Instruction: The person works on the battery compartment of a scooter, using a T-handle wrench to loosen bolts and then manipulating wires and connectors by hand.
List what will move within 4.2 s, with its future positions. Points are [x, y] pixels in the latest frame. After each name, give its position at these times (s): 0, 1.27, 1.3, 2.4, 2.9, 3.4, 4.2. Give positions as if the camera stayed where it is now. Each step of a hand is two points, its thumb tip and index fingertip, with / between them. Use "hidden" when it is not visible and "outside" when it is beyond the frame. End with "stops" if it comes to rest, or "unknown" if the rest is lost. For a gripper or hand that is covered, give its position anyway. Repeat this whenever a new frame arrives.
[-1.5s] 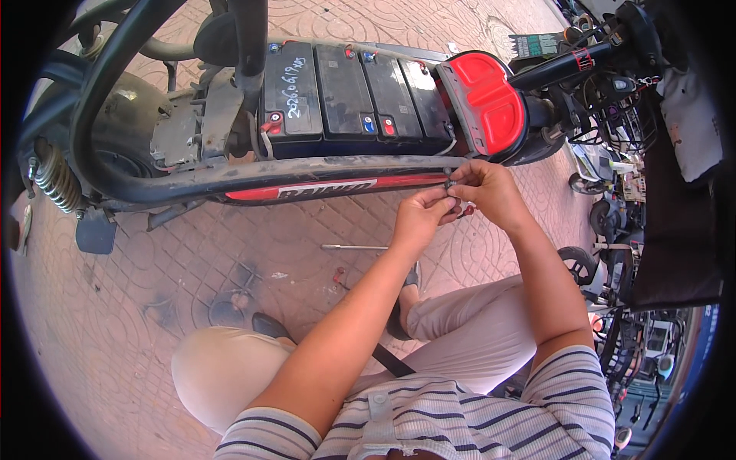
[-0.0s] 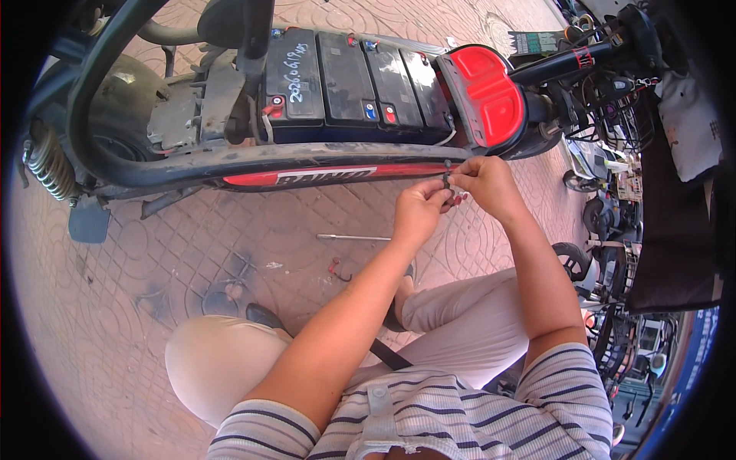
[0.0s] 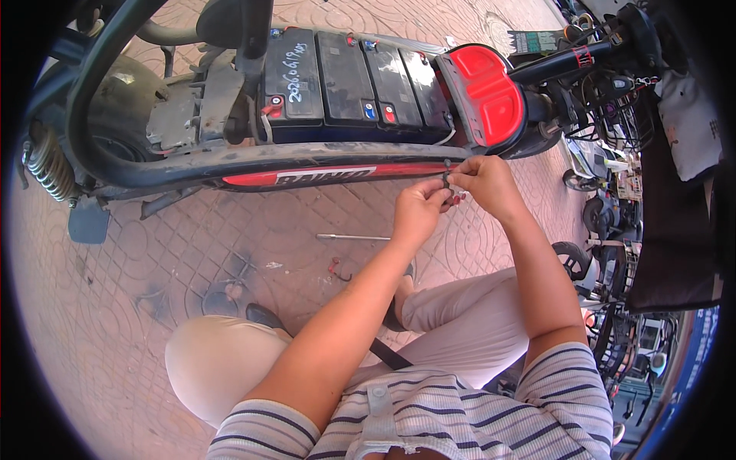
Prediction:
T-handle socket wrench: [368, 238] [379, 244] [380, 244] [575, 165] [563, 143] [547, 96] [484, 58]
short battery jumper cable with red and black caps: [453, 192] [452, 212] [454, 211] [453, 142] [449, 140] [444, 137] [427, 119]
left hand: [445, 190]/[447, 184] [444, 199]/[448, 204] [446, 197]/[450, 202] [450, 134]/[455, 132] [448, 134]/[450, 130] [444, 136]/[443, 130] [424, 115]/[426, 113]
right hand: [451, 176]/[458, 177] [423, 238]/[424, 242] [426, 236]/[426, 240] [631, 209]/[635, 197] [627, 174]/[629, 167] [619, 117]/[621, 116] [591, 81]/[600, 70]

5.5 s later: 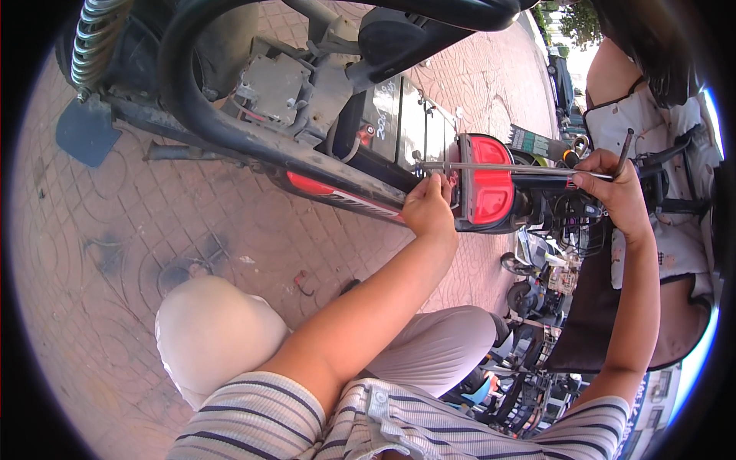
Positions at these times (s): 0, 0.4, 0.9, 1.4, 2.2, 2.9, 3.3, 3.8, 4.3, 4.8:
T-handle socket wrench: [529, 169] [526, 171] [525, 173] [521, 168] [520, 175] [516, 152] [519, 151] [522, 158] [525, 165] [527, 186]
left hand: [435, 175]/[436, 177] [438, 177]/[437, 176] [439, 175]/[439, 173] [441, 172]/[439, 171] [442, 173]/[439, 171] [438, 180]/[443, 183] [441, 181]/[444, 183] [444, 184]/[442, 183] [442, 171]/[454, 170] [432, 167]/[447, 166]
right hand: [576, 181]/[582, 177] [577, 183]/[583, 181] [578, 183]/[581, 183] [580, 178]/[582, 180] [572, 188]/[577, 192] [581, 162]/[584, 155] [588, 162]/[588, 146] [585, 172]/[587, 159] [584, 186]/[585, 173] [578, 212]/[579, 198]

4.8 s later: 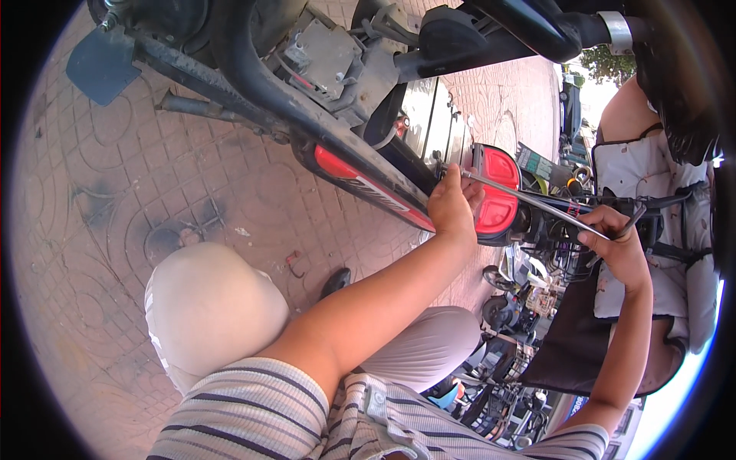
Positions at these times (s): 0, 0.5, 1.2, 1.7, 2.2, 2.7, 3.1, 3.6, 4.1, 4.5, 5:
T-handle socket wrench: [538, 204] [561, 183] [563, 173] [551, 203] [551, 201] [566, 198] [546, 209] [547, 206] [549, 203] [545, 211] [544, 208]
left hand: [449, 168]/[462, 170] [450, 168]/[465, 168] [464, 160]/[479, 162] [470, 164]/[482, 169] [475, 166]/[488, 170] [479, 164]/[490, 168] [479, 167]/[486, 170] [477, 165]/[488, 167] [482, 166]/[491, 166] [469, 174]/[480, 175] [448, 169]/[461, 168]
right hand: [581, 237]/[584, 224] [591, 203]/[590, 191] [630, 212]/[621, 183] [617, 217]/[602, 212] [622, 228]/[611, 246] [617, 231]/[609, 251] [608, 252]/[609, 223] [616, 238]/[616, 214] [615, 240]/[620, 215] [595, 226]/[595, 215] [598, 223]/[588, 230]

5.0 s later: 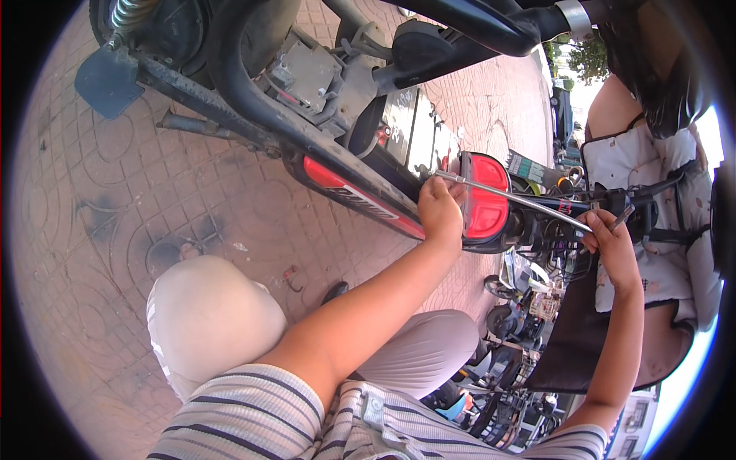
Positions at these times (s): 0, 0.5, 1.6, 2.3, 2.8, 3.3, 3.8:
T-handle socket wrench: [524, 201] [496, 201] [322, 260] [307, 242] stops
left hand: [435, 177]/[447, 175] [454, 191]/[468, 186] [344, 261]/[339, 256] [429, 238]/[428, 234] [415, 168]/[419, 163] [417, 157]/[415, 153] [416, 156]/[416, 155]
right hand: [588, 214]/[579, 223] [544, 240]/[532, 245] [433, 178]/[435, 172] [429, 173]/[433, 170] [429, 174]/[428, 170] [429, 173]/[430, 170] [430, 173]/[435, 172]

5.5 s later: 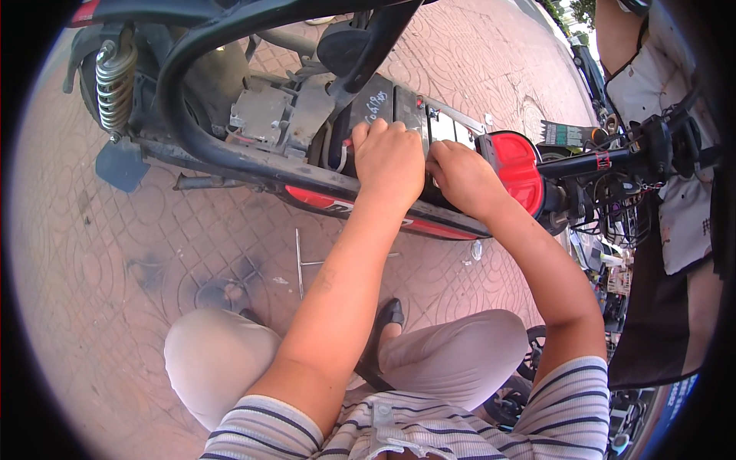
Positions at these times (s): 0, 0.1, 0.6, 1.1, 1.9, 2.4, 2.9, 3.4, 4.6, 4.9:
T-handle socket wrench: [320, 262] [320, 262] [320, 262] [320, 262] [320, 262] [320, 262] [320, 262] [336, 258] [564, 203] [548, 187]
right hand: [433, 167]/[440, 163] [432, 167]/[439, 161] [432, 165]/[437, 163] [434, 168]/[443, 166] [434, 167]/[440, 164] [436, 155]/[446, 159] [326, 277]/[330, 265] [298, 271]/[310, 261] [596, 226]/[602, 217] [586, 206]/[592, 196]

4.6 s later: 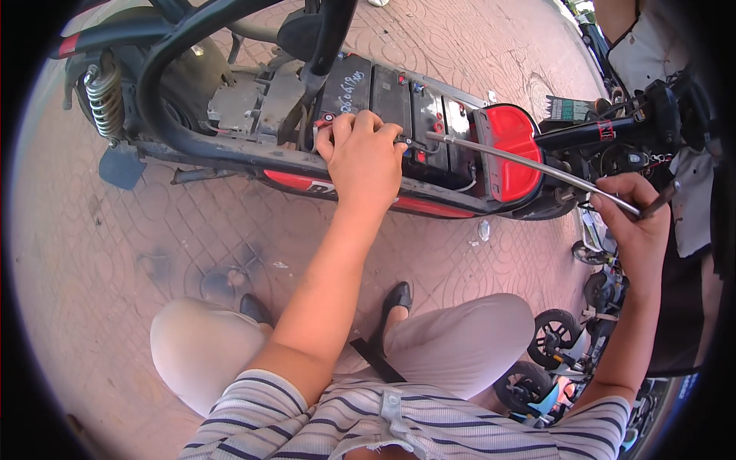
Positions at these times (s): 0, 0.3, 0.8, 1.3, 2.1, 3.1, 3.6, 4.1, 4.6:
T-handle socket wrench: [552, 171] [532, 154] [528, 136] [526, 121] [515, 91] [504, 86] [504, 100] [501, 85] [497, 90]
left hand: [398, 145]/[397, 134] [404, 147]/[406, 141] [404, 149]/[404, 141] [404, 149]/[405, 141] [404, 147]/[403, 143] [403, 148]/[401, 142] [473, 156]/[467, 155] [460, 104]/[482, 98] [461, 101]/[480, 99]
right hand: [594, 198]/[601, 188] [581, 175]/[587, 164] [582, 149]/[588, 138] [580, 126]/[587, 115] [560, 95]/[570, 81] [589, 91]/[578, 68] [587, 72]/[581, 65] [622, 44]/[568, 6] [586, 37]/[578, 36]

